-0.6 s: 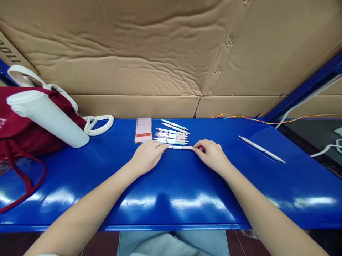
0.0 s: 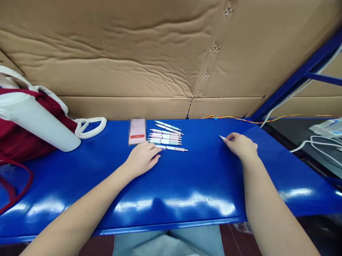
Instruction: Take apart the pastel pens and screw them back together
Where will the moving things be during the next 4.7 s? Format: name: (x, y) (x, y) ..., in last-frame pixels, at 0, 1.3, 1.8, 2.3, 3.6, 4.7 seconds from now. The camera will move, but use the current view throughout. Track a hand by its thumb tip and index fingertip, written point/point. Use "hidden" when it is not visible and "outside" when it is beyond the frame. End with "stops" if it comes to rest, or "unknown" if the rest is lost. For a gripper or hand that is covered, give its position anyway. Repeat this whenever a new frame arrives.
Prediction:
pink and white pen: (235, 144) (162, 158) (162, 159) (161, 159) (160, 157) (154, 157)
small metal pen tip: hidden hidden hidden hidden (179, 155) (169, 163)
left hand: (159, 155)/(161, 151) (163, 160)/(163, 158) (163, 161)/(164, 159) (162, 161)/(164, 159) (161, 159)/(163, 157) (166, 162)/(167, 161)
right hand: (224, 140)/(226, 141) (175, 158)/(175, 163) (176, 159)/(175, 163) (176, 157)/(175, 165) (181, 157)/(179, 157) (169, 165)/(169, 160)

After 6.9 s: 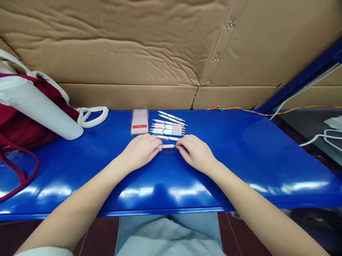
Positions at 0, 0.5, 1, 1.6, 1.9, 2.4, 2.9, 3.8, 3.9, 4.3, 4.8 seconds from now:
pink and white pen: (160, 147) (157, 145) (159, 147) (162, 148) (162, 147) (161, 147) (161, 147) (163, 148) (164, 149) (216, 125) (215, 126)
left hand: (161, 149)/(159, 147) (159, 147)/(157, 146) (161, 149)/(159, 148) (163, 150)/(162, 148) (163, 150)/(162, 149) (162, 148)/(162, 147) (162, 148)/(162, 147) (165, 149)/(164, 148) (165, 149)/(165, 149) (160, 144)/(161, 135) (162, 145)/(163, 137)
right hand: (179, 146)/(177, 148) (184, 150)/(178, 148) (180, 148)/(177, 148) (177, 148)/(175, 149) (178, 148)/(177, 150) (176, 148)/(175, 147) (177, 146)/(177, 149) (174, 152)/(174, 152) (175, 151)/(172, 150) (224, 132)/(223, 133) (186, 142)/(183, 143)

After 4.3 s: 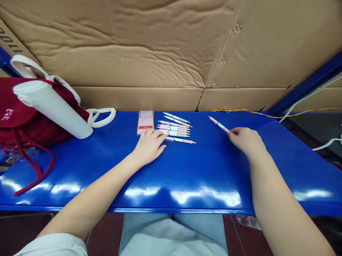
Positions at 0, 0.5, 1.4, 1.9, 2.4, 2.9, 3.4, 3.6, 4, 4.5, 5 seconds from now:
pink and white pen: (178, 140) (178, 140) (164, 146) (164, 146) (165, 146) (164, 145) (163, 145) (163, 145) (162, 144) (164, 144) (164, 142)
small metal pen tip: hidden hidden hidden hidden hidden (181, 146) (189, 143) (183, 147) (178, 150) (179, 149) (181, 149)
left hand: (165, 144)/(167, 136) (167, 145)/(169, 138) (173, 149)/(173, 148) (174, 150)/(174, 148) (170, 148)/(175, 145) (169, 147)/(176, 143) (167, 145)/(171, 144) (168, 146)/(172, 142) (175, 150)/(175, 150) (169, 148)/(168, 142) (163, 143)/(162, 142)
right hand: (230, 134)/(229, 136) (192, 143)/(189, 145) (182, 148)/(180, 149) (183, 148)/(180, 149) (183, 149)/(181, 145) (184, 146)/(181, 148) (192, 144)/(190, 145) (186, 148)/(183, 148) (181, 150)/(179, 150) (180, 152)/(175, 148) (191, 141)/(188, 142)

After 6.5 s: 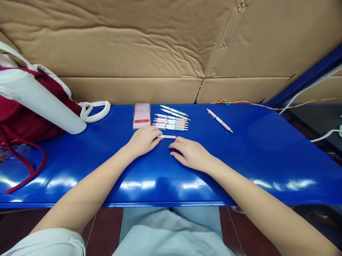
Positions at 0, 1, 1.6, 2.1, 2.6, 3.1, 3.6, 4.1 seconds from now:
right hand: (173, 152)/(169, 149) (180, 139)/(180, 139) (181, 139)/(180, 140) (181, 139)/(179, 140) (181, 139)/(180, 138) (180, 140)/(180, 138) (180, 139)/(180, 141) (180, 139)/(179, 141)

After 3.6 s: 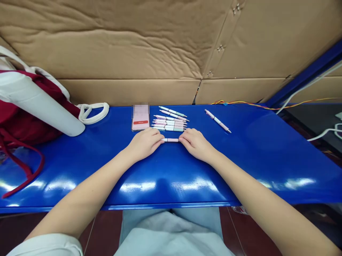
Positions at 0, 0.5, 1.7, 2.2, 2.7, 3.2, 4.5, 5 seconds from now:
pink and white pen: (165, 140) (165, 140) (207, 119) stops
pale blue and white pen: (169, 129) (169, 129) (168, 135) (168, 136) (168, 136) (168, 136) (164, 140) (163, 143)
small metal pen tip: hidden hidden hidden hidden hidden hidden (190, 137) (175, 147)
left hand: (164, 141)/(164, 139) (165, 141)/(164, 140) (159, 136)/(162, 134) (162, 138)/(161, 136) (160, 135)/(161, 136) (160, 135)/(161, 135) (157, 140)/(157, 139) (171, 147)/(171, 145)
right hand: (179, 140)/(179, 142) (179, 140)/(178, 142) (183, 138)/(180, 134) (187, 137)/(185, 139) (185, 137)/(182, 133) (185, 137)/(183, 138) (192, 138)/(190, 138) (176, 148)/(175, 149)

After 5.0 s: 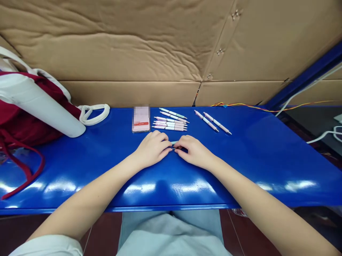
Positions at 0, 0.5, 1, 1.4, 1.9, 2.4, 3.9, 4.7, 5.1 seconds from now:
pale blue and white pen: (164, 144) (165, 143) (161, 146) (164, 141) (162, 139) (160, 137) (162, 139) (165, 142) (166, 141)
small metal pen tip: (175, 149) (182, 150) (183, 149) (183, 149) (183, 149) (183, 149) (185, 140) stops
tiny pen spring: hidden (173, 150) (179, 143) (184, 137) (181, 141) (181, 139) hidden hidden hidden
left hand: (171, 149)/(171, 146) (170, 149)/(170, 149) (167, 147)/(167, 143) (163, 142)/(163, 141) (160, 140)/(160, 139) (157, 138)/(158, 137) (160, 140)/(160, 139) (162, 143)/(163, 142) (164, 144)/(165, 141)
right hand: (176, 150)/(175, 151) (184, 150)/(181, 151) (171, 153)/(172, 150) (188, 139)/(186, 141) (188, 142)/(185, 141) (186, 138)/(184, 141) (186, 142)/(184, 142) (182, 143)/(179, 143) (183, 140)/(180, 141)

